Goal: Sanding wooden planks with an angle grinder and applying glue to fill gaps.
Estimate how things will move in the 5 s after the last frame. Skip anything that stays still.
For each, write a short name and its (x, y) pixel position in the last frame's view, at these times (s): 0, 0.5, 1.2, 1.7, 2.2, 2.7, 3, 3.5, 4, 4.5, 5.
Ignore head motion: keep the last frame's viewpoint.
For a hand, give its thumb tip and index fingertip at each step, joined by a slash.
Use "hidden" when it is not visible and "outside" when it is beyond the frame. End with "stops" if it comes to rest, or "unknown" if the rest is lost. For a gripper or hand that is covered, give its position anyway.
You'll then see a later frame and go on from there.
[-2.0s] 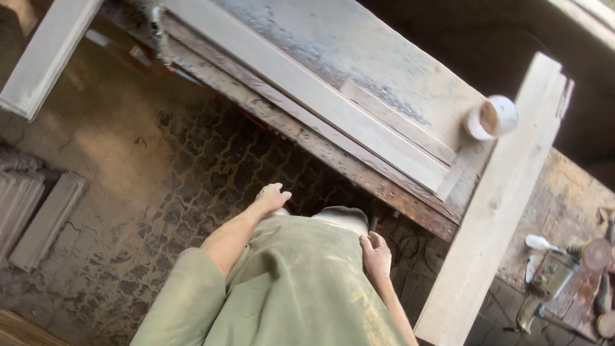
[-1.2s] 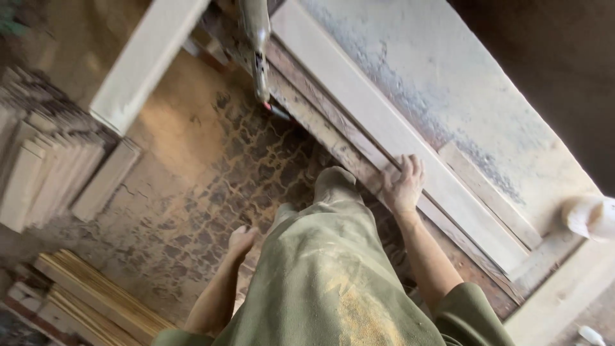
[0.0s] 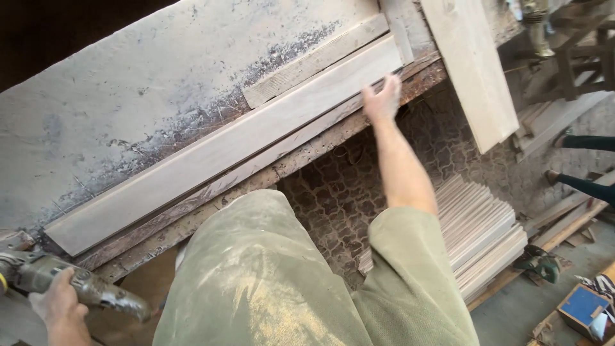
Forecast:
angle grinder with yellow-rimmed sanding disc: (58, 279) (177, 284) (263, 200) (340, 211) (325, 196) (298, 175) (307, 178) (366, 132) (387, 124) (371, 135) (343, 149)
left hand: (69, 274)/(44, 284) (192, 286)/(187, 282) (268, 274)/(230, 243) (220, 248)/(212, 239) (316, 276)/(297, 275) (344, 232)/(322, 218) (353, 215)/(357, 227) (396, 176)/(389, 180) (412, 160)/(406, 173) (394, 177)/(388, 185) (363, 197)/(349, 204)
right hand: (367, 87)/(387, 74) (379, 89)/(400, 73) (261, 261)/(234, 239) (338, 273)/(331, 236) (319, 226)/(322, 216) (325, 213)/(319, 187) (340, 190)/(333, 173) (397, 135)/(392, 122) (415, 115)/(408, 110) (398, 134)/(393, 121) (351, 168)/(345, 158)

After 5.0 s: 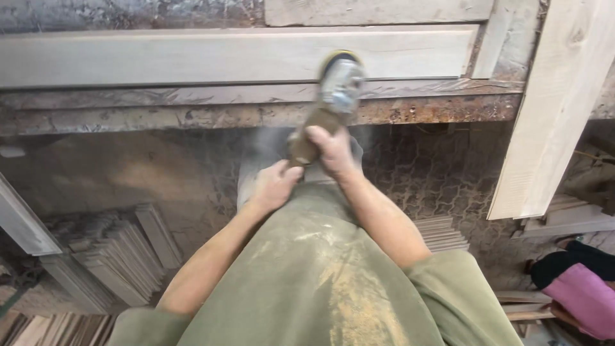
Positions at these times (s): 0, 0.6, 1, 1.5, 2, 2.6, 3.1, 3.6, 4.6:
angle grinder with yellow-rimmed sanding disc: (329, 111) (342, 120) (433, 99) (153, 84) (51, 113) (411, 85) (331, 87) outside (446, 114)
left hand: (305, 169)/(294, 168) (313, 178)/(302, 183) (399, 149)/(377, 159) (179, 148)/(187, 162) (80, 171)/(110, 176) (379, 151)/(364, 154) (297, 152)/(291, 157) (31, 177)/(69, 174) (401, 163)/(383, 157)
right hand: (307, 131)/(311, 118) (314, 137)/(325, 123) (416, 109)/(417, 102) (117, 113)/(131, 91) (21, 140)/(46, 129) (390, 91)/(387, 85) (316, 108)/(317, 102) outside/(21, 133) (444, 117)/(431, 110)

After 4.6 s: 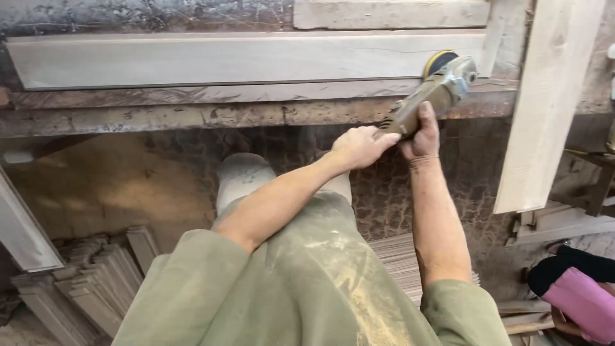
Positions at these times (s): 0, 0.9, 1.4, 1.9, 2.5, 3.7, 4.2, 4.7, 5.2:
angle grinder with yellow-rimmed sanding disc: (430, 99) (37, 155) (359, 152) (476, 230) (395, 202) (294, 160) (308, 172) (299, 187) (410, 133)
pale wooden plank: (255, 58) (255, 58) (255, 58) (255, 58) (263, 53) (42, 67) outside hidden hidden
left hand: (399, 138)/(380, 140) (75, 202)/(109, 211) (323, 198)/(313, 182) (368, 231)/(376, 212) (246, 39)/(229, 17) (8, 119)/(36, 142) outside outside (217, 126)/(192, 127)
right hand: (427, 104)/(415, 100) (28, 188)/(40, 168) (341, 156)/(347, 147) (451, 227)/(464, 198) (371, 212)/(382, 199) (286, 178)/(297, 171) (294, 196)/(308, 184) (277, 198)/(306, 179) (390, 153)/(417, 130)

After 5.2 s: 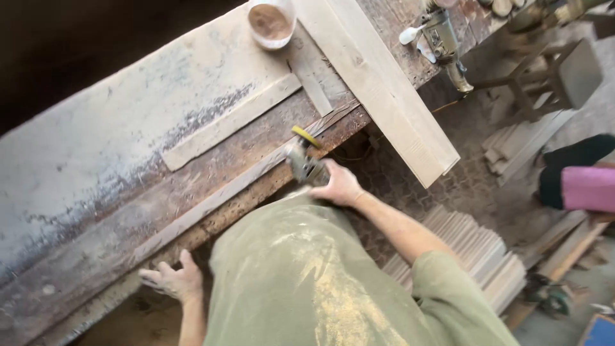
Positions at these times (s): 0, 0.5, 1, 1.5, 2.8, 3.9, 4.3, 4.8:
angle grinder with yellow-rimmed sanding disc: (312, 171) (348, 69) (368, 90) stops
pale wooden plank with a knot: (365, 72) (365, 72) (367, 53) (387, 57) (201, 182) (184, 196) (188, 195) (198, 184)
left hand: (184, 251)/(167, 264) (233, 232)/(214, 244) (226, 210)/(208, 219) (241, 193)/(230, 204) (182, 184)/(180, 179) (174, 215)/(151, 210) (177, 219)/(156, 219) (185, 194)/(163, 206)
right hand: (308, 192)/(320, 165) (342, 95)/(360, 69) (388, 117)/(399, 80) (409, 113)/(428, 81) (323, 169)/(316, 157) (288, 185)/(288, 153) (288, 180)/(285, 150) (286, 202)/(278, 178)

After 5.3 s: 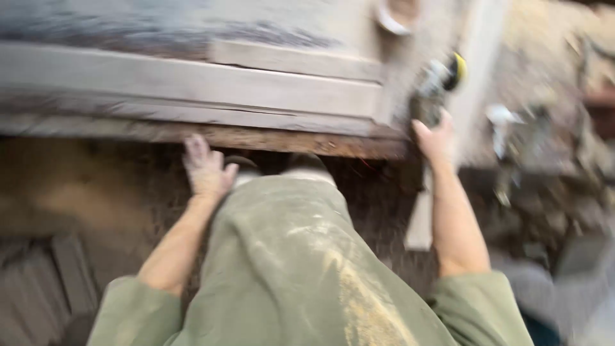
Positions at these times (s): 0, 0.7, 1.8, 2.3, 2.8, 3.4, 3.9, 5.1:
angle grinder with yellow-rimmed sanding disc: (428, 108) (374, 137) (230, 124) (45, 115) (9, 104) outside outside (288, 119)
left hand: (234, 165)/(218, 156) (206, 175)/(203, 172) (221, 194)/(233, 174) (98, 178)/(98, 172) (60, 171)/(73, 188) (41, 170)/(54, 189) outside/(29, 175) (262, 152)/(261, 157)
right hand: (413, 125)/(440, 111) (349, 142)/(379, 123) (226, 131)/(223, 108) (28, 121)/(49, 109) outside/(5, 112) outside outside (295, 122)/(289, 118)

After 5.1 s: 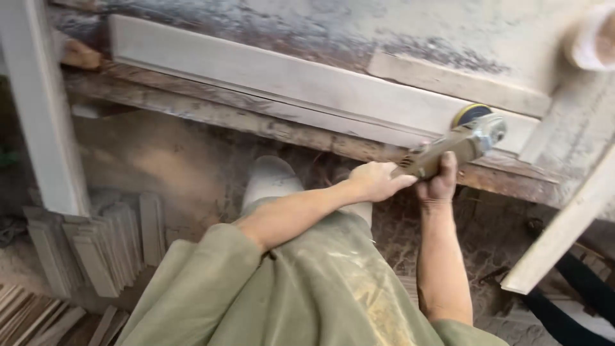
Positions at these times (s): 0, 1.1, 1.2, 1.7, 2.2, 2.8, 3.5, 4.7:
angle grinder with yellow-rimmed sanding disc: (450, 150) (182, 89) (156, 82) (242, 125) (484, 185) (113, 91) (370, 148) (523, 235)
left hand: (414, 179)/(392, 174) (170, 146)/(177, 159) (153, 140)/(161, 160) (234, 186)/(226, 198) (446, 213)/(417, 200) (141, 151)/(156, 170) (326, 198)/(327, 194) (401, 235)/(404, 214)
right hand: (443, 148)/(433, 140) (143, 103)/(155, 96) (121, 98)/(134, 90) (223, 146)/(238, 127) (473, 182)/(462, 171) (91, 119)/(108, 107) (352, 158)/(353, 146) (498, 228)/(512, 219)

